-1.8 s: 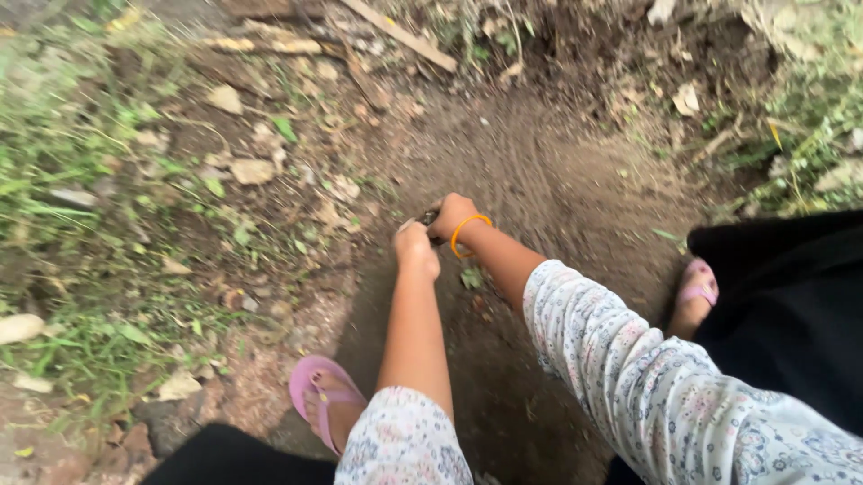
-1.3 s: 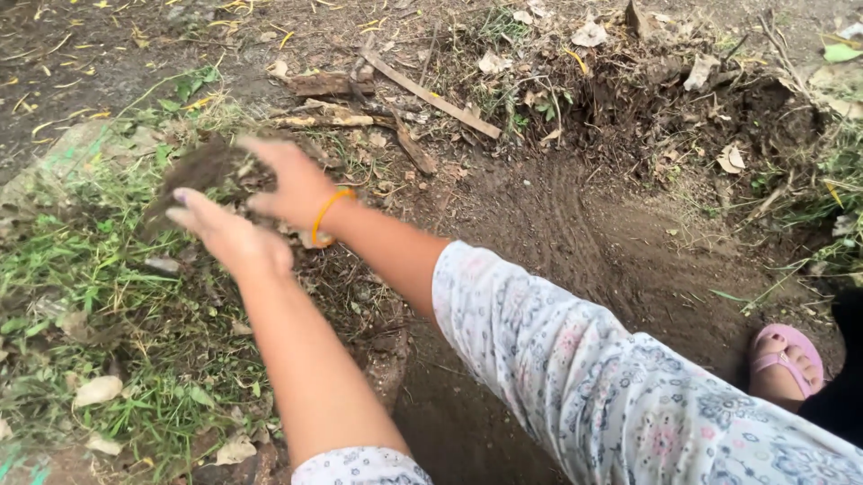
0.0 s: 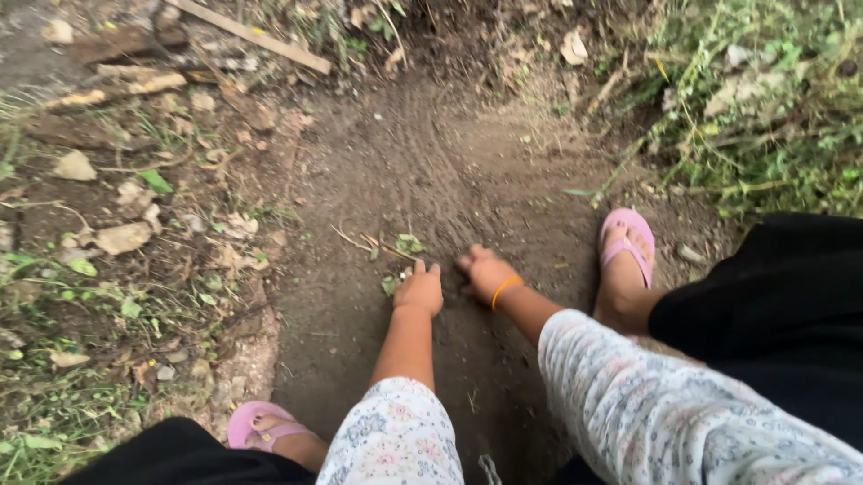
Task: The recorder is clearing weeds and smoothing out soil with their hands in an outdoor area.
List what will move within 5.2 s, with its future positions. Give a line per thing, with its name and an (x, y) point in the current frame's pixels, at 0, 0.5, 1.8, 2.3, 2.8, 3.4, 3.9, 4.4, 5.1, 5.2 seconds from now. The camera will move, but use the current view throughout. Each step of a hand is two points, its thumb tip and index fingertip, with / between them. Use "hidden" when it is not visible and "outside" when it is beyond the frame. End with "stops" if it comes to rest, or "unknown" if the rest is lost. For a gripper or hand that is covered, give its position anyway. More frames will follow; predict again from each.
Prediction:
handful of soil and leaf bits: (450, 286) (450, 286) (450, 286) (450, 286) (448, 272) (450, 285) (447, 288) (435, 278) (373, 274) (359, 278)
left hand: (430, 290)/(433, 267) (430, 298)/(432, 274) (430, 330)/(426, 328) (435, 294)/(438, 292) (443, 282)/(437, 255) (450, 321)/(428, 279) (448, 298)/(438, 284) (434, 290)/(425, 271) (378, 282)/(378, 266) (369, 282)/(369, 268)
right hand: (468, 292)/(461, 266) (500, 267)/(495, 257) (514, 259)/(507, 245) (489, 252)/(476, 231) (469, 263)/(448, 245) (492, 313)/(467, 257) (455, 298)/(446, 276) (446, 296)/(440, 269) (389, 290)/(380, 267) (380, 292)/(374, 271)

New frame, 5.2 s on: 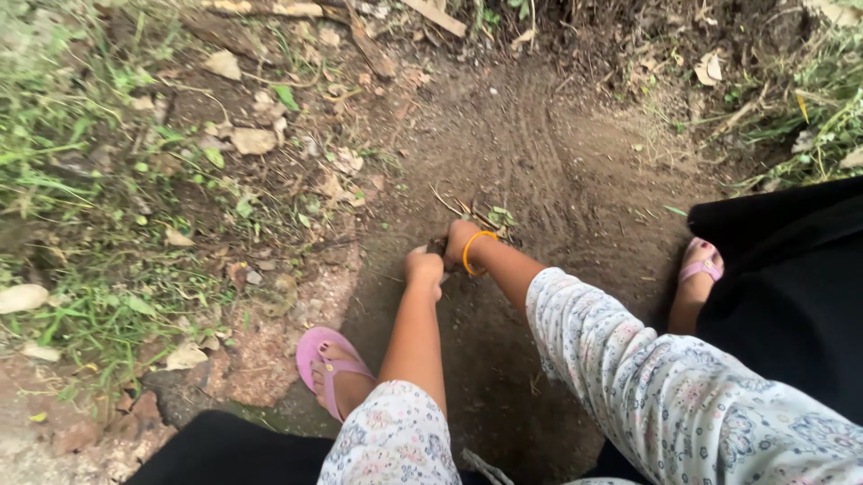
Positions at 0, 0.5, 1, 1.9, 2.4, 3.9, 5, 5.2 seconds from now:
handful of soil and leaf bits: (437, 248) (175, 115) hidden hidden hidden hidden hidden hidden
small clump of dirt and leaf scraps: hidden hidden hidden (506, 256) (490, 248) (490, 248) (472, 259) (475, 260)
left hand: (439, 256)/(441, 244) (222, 156)/(133, 173) (445, 255)/(440, 237) (491, 283)/(487, 254) (478, 282)/(463, 236) (454, 303)/(441, 268) (466, 274)/(464, 271) (470, 269)/(469, 274)
right hand: (447, 269)/(445, 248) (252, 155)/(228, 77) (461, 257)/(447, 241) (501, 276)/(499, 266) (523, 258)/(516, 235) (498, 301)/(500, 251) (476, 277)/(470, 272) (473, 277)/(475, 267)

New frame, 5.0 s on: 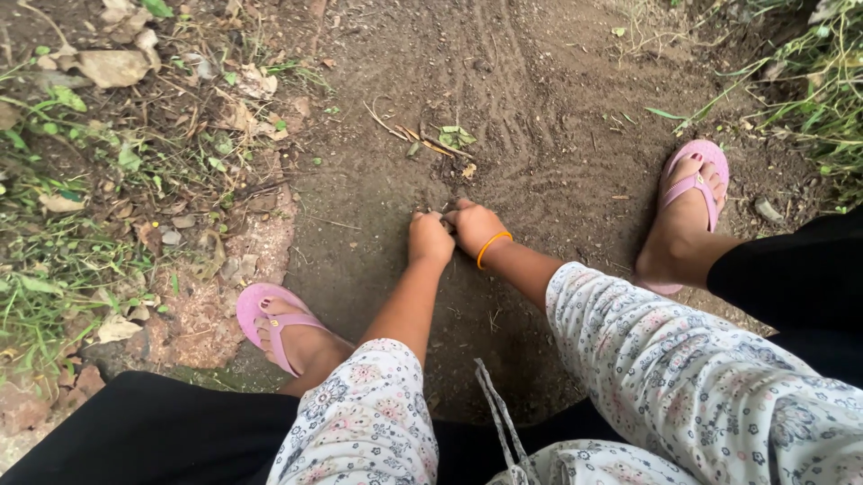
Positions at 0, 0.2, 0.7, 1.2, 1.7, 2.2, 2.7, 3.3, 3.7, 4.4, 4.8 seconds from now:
small clump of dirt and leaf scraps: (446, 220) (450, 219) (347, 186) hidden hidden hidden hidden hidden hidden hidden hidden
bunch of dry twigs and green leaves: (436, 140) (436, 140) (436, 140) (436, 140) (436, 140) (436, 140) (436, 140) (447, 148) (470, 179) (474, 180) (467, 183)
left hand: (444, 225)/(441, 221) (447, 219)/(447, 223) (356, 181)/(362, 171) (233, 129)/(224, 141) (426, 231)/(401, 197) (387, 211)/(328, 225) (417, 156)/(392, 129) (435, 147)/(424, 122) (475, 213)/(459, 172) (465, 212)/(453, 173) (446, 176)/(445, 179)
right hand: (454, 229)/(448, 224) (452, 227)/(453, 216) (362, 204)/(353, 170) (331, 152)/(311, 137) (473, 202)/(468, 190) (526, 178)/(569, 159) (480, 109)/(496, 78) (441, 139)/(427, 115) (471, 200)/(462, 163) (491, 209)/(468, 167) (479, 197)/(475, 181)

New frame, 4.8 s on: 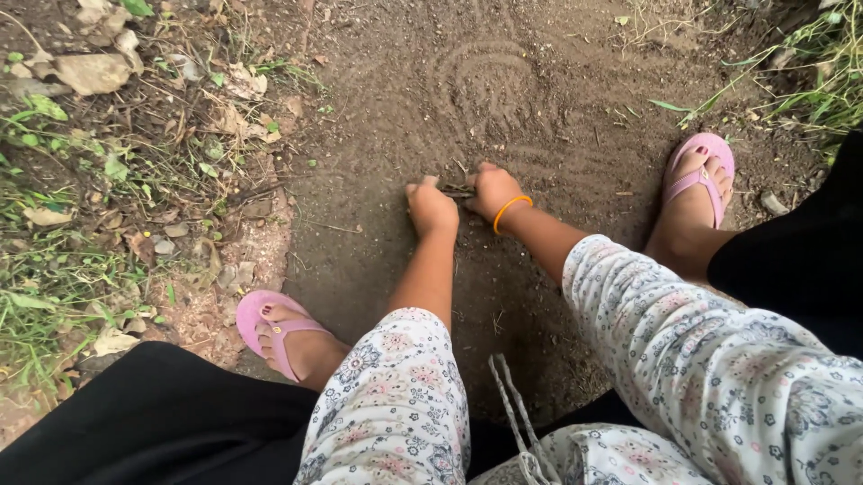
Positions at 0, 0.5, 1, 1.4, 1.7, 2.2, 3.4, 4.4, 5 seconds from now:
bunch of dry twigs and green leaves: (456, 191) (447, 187) (402, 177) (363, 156) outside hidden hidden hidden hidden
left hand: (435, 183)/(434, 186) (445, 191)/(445, 172) (397, 179)/(398, 171) (356, 153)/(356, 147) outside/(1, 64) (378, 185)/(331, 175) (536, 150)/(514, 100) (543, 132)/(530, 77) (534, 145)/(533, 96)
right hand: (469, 204)/(465, 188) (452, 202)/(451, 190) (413, 192)/(416, 184) (373, 169)/(382, 159) (110, 43)/outside (444, 221)/(424, 189) (628, 110)/(672, 93) (641, 58)/(660, 38) (689, 78)/(735, 73)

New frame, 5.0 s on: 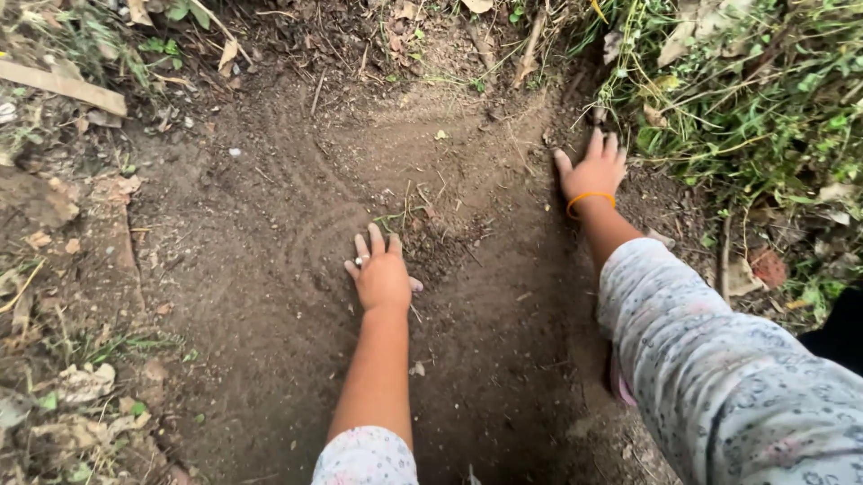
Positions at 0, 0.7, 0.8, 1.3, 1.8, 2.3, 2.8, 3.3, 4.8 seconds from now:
bunch of green weed stems and soil: (425, 226) (416, 249) (430, 292) (430, 292) (430, 292) (430, 292) (430, 292) (396, 286) (409, 243)
left hand: (418, 290)/(394, 234) (394, 260)/(386, 246) (405, 285)/(385, 258) (415, 326)/(393, 279) (417, 336)/(390, 280) (411, 340)/(389, 283) (413, 347)/(379, 279) (392, 307)/(379, 268) (490, 296)/(490, 256)
right hand: (554, 152)/(600, 128) (412, 261)/(405, 237) (463, 242)/(459, 220) (444, 286)/(445, 256) (649, 232)/(690, 238) (435, 274)/(445, 243) (565, 237)/(604, 226) (409, 327)/(404, 286) (541, 276)/(547, 271)

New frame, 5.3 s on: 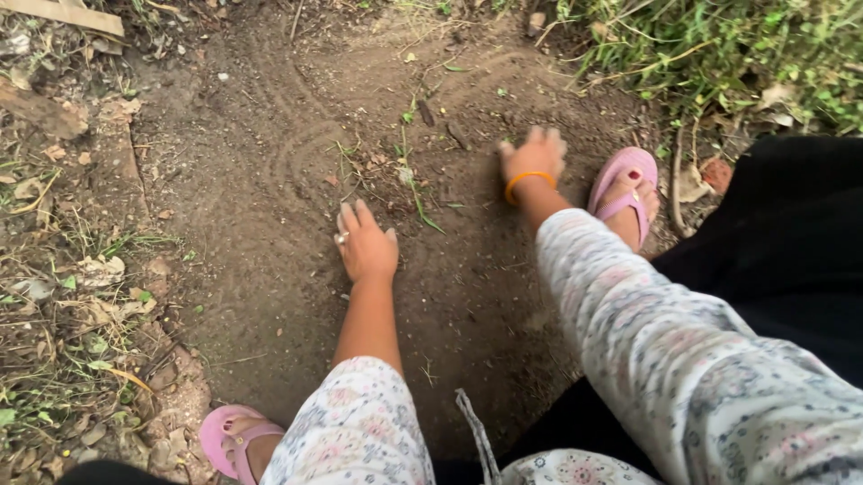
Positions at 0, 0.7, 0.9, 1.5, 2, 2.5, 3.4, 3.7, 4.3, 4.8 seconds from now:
bunch of green weed stems and soil: (388, 172) (388, 172) (388, 172) (390, 212) (367, 209) (372, 221) (282, 254) (121, 288) hidden hidden
left hand: (392, 230)/(356, 199) (341, 192)/(303, 168) (356, 193)/(324, 164) (367, 250)/(339, 215) (338, 223)/(342, 219) (348, 233)/(345, 219) (255, 273)/(261, 256) (86, 304)/(92, 294) (164, 294)/(126, 300) (345, 310)/(331, 279)
right hand: (504, 145)/(534, 129) (396, 119)/(410, 84) (389, 131)/(401, 103) (391, 210)/(386, 186) (389, 213)/(357, 186) (378, 227)/(358, 211) (280, 276)/(261, 260) (107, 301)/(116, 289) (235, 304)/(199, 301) (384, 273)/(369, 263)

